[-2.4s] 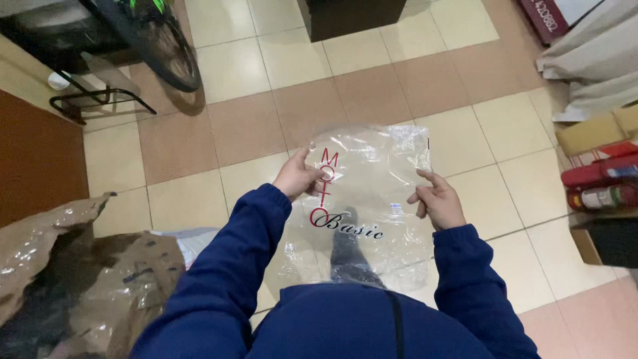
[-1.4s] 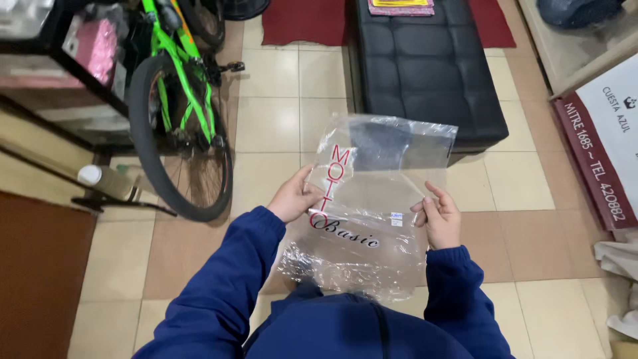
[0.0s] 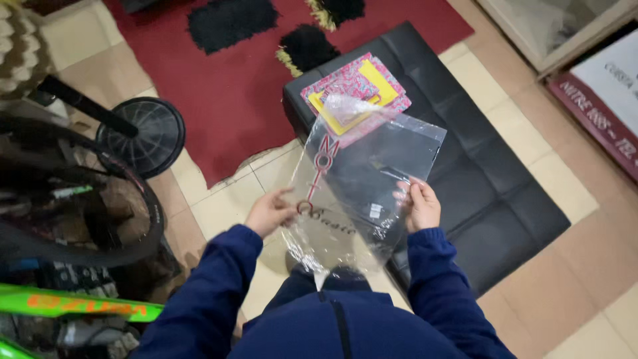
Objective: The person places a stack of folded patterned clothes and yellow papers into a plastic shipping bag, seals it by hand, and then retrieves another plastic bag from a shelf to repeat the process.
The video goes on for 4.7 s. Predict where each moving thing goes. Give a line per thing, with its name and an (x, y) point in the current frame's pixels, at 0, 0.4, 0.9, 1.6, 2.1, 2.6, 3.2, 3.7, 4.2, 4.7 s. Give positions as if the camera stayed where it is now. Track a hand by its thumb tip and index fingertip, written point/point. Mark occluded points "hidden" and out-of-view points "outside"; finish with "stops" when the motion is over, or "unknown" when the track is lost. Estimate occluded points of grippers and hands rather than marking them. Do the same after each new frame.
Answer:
clear plastic bag with MOTTO Basic print: (359, 189) (354, 149) (352, 106) (353, 110) (352, 109) (362, 97) (366, 134) (378, 201) (436, 241) (461, 217)
left hand: (297, 213)/(294, 191) (298, 145)/(296, 128) (307, 91)/(310, 79) (322, 94)/(322, 87) (318, 92)/(318, 86) (320, 76)/(325, 68) (338, 102)/(347, 104) (357, 165)/(367, 162) (419, 201)/(431, 196) (438, 204)/(440, 197)
right hand: (414, 183)/(411, 178) (403, 148)/(403, 143) (396, 114)/(396, 111) (380, 124)/(387, 129) (378, 125)/(383, 131) (395, 119)/(397, 116) (399, 166)/(403, 163) (422, 244)/(425, 241) (487, 301)/(493, 299) (467, 297)/(473, 299)

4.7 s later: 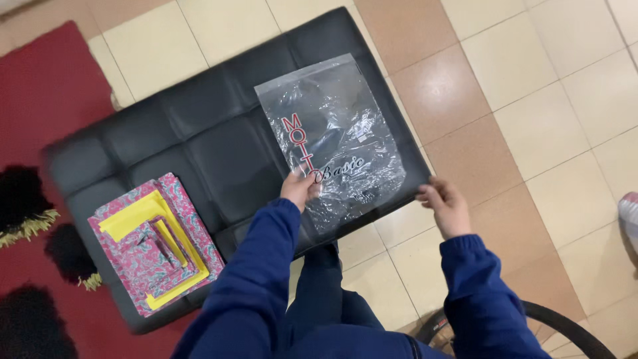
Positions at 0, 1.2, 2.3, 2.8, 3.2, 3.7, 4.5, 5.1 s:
left hand: (314, 173)/(305, 163) (361, 192)/(340, 183) (317, 291)/(308, 282) (159, 286)/(150, 284) (153, 271)/(138, 272) (154, 272)/(137, 273) (150, 271)/(139, 276) (149, 271)/(148, 266)
right hand: (429, 188)/(430, 177) (435, 226)/(430, 217) (347, 276)/(344, 270) (212, 280)/(210, 278) (198, 247)/(210, 234) (189, 255)/(204, 238) (188, 256)/(205, 239) (176, 258)/(183, 248)

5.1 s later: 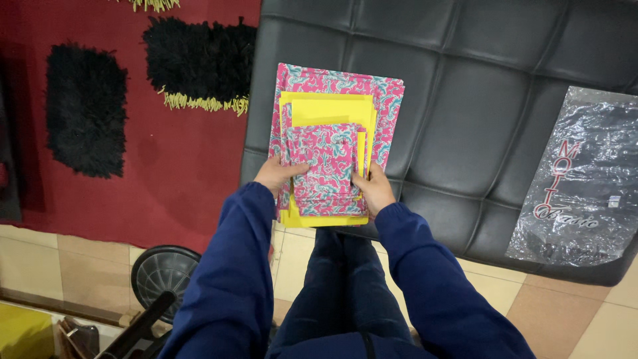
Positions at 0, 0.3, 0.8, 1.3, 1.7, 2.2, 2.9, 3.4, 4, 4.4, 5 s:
clear plastic bag with MOTTO Basic print: (584, 179) (584, 179) (584, 179) (584, 179) (584, 179) (584, 179) (584, 179) (584, 179) (577, 209) (575, 202) (575, 193)
stack of small pink patterned and yellow papers: (327, 153) (339, 168) (425, 218) (599, 239) (631, 229) (637, 228) (624, 237) (611, 234) (623, 254) (634, 323) (604, 356)
left hand: (317, 170)/(306, 156) (326, 190)/(319, 174) (399, 234)/(398, 213) (553, 256)/(543, 230) (593, 240)/(564, 218) (574, 236)/(558, 219) (567, 246)/(547, 227) (552, 247)/(542, 225) (537, 289)/(539, 266) (515, 271)/(534, 264) (526, 259)/(517, 246)
right hand: (347, 174)/(352, 165) (360, 189)/(365, 174) (435, 244)/(442, 231) (593, 258)/(601, 245) (630, 245)/(633, 237) (635, 253)/(630, 238) (603, 290)/(598, 274) (578, 280)/(593, 274) (594, 309)/(611, 301) outside outside

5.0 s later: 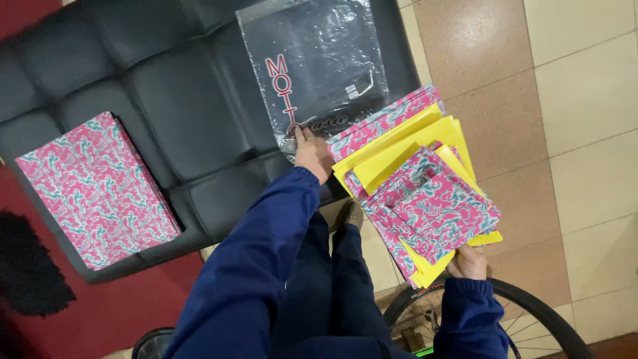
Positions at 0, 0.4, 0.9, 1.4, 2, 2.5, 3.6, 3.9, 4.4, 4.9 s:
clear plastic bag with MOTTO Basic print: (314, 72) (317, 67) (315, 73) (310, 85) (302, 83) (264, 67) (269, 91) (271, 99) (266, 146) (227, 86)
stack of small pink patterned and yellow papers: (417, 186) (421, 206) (394, 219) (379, 214) (380, 212) (392, 171) (369, 120) stops
left hand: (331, 152)/(322, 147) (326, 125)/(318, 133) (326, 137)/(327, 136) (318, 147)/(322, 145) (295, 139)/(291, 128) (203, 120)/(203, 114) (281, 154)/(283, 153) (270, 160)/(273, 156) (283, 244)/(283, 238) (261, 156)/(265, 147)
right hand: (451, 235)/(463, 216) (455, 249)/(466, 232) (434, 253)/(447, 230) (423, 241)/(432, 218) (424, 242)/(433, 221) (426, 211)/(436, 193) (303, 201)/(306, 189) (282, 174)/(289, 160) (237, 140)/(244, 90) (275, 187)/(272, 169)

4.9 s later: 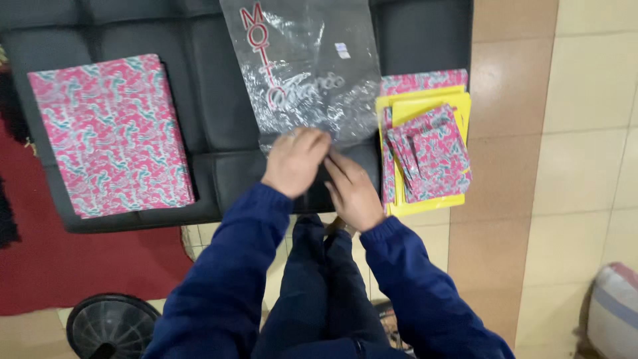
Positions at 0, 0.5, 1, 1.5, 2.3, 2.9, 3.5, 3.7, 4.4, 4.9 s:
stack of small pink patterned and yellow papers: (425, 143) (425, 143) (421, 137) (422, 139) (427, 154) (427, 158) (424, 158) (431, 160) (428, 176) (394, 188)
left hand: (323, 146)/(329, 138) (385, 190)/(381, 160) (414, 175)/(405, 142) (419, 166)/(384, 162) (424, 173)/(405, 166) (414, 177)/(403, 172) (416, 182)/(404, 173) (420, 183)/(405, 175) (298, 139)/(312, 114) (298, 139)/(313, 114)
right hand: (322, 180)/(325, 161) (444, 172)/(466, 154) (441, 168)/(463, 154) (450, 176)/(466, 166) (436, 184)/(445, 183) (462, 217)/(450, 199) (435, 208)/(447, 199) (441, 210)/(451, 201) (451, 228)/(463, 214) (427, 231)/(440, 212)

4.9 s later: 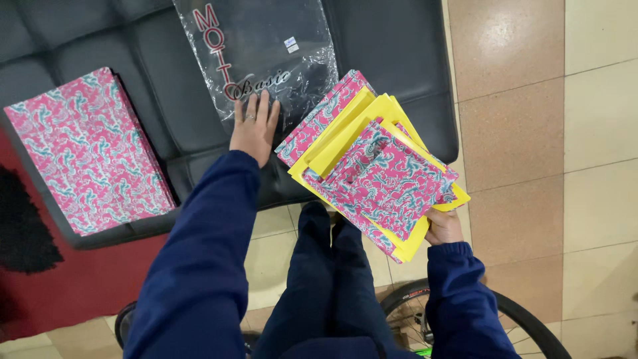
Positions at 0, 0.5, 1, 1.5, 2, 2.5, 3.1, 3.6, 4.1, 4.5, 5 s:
clear plastic bag with MOTTO Basic print: (259, 50) (264, 53) (261, 57) (254, 56) (251, 53) (257, 44) (260, 49) (253, 53) (242, 59) (238, 65) (250, 73)
stack of small pink patterned and yellow papers: (373, 167) (368, 173) (372, 179) (371, 179) (372, 176) (352, 172) (345, 162) (355, 156) (351, 153) (347, 150) (343, 145)
left hand: (267, 130)/(278, 101) (260, 141)/(275, 99) (271, 115)/(270, 87) (296, 126)/(271, 84) (280, 106)/(273, 90) (280, 96)/(284, 98) (278, 91)/(283, 91) (285, 105)/(285, 107) (287, 108)/(289, 110) (298, 114)/(297, 115) (313, 119)/(312, 122)
right hand: (417, 208)/(430, 186) (414, 212)/(424, 192) (424, 216)/(427, 200) (425, 217)/(425, 198) (424, 214)/(427, 196) (406, 203)/(411, 188) (394, 194)/(405, 172) (397, 189)/(407, 171) (394, 191)/(403, 171) (389, 190)/(398, 169) (383, 184)/(393, 166)

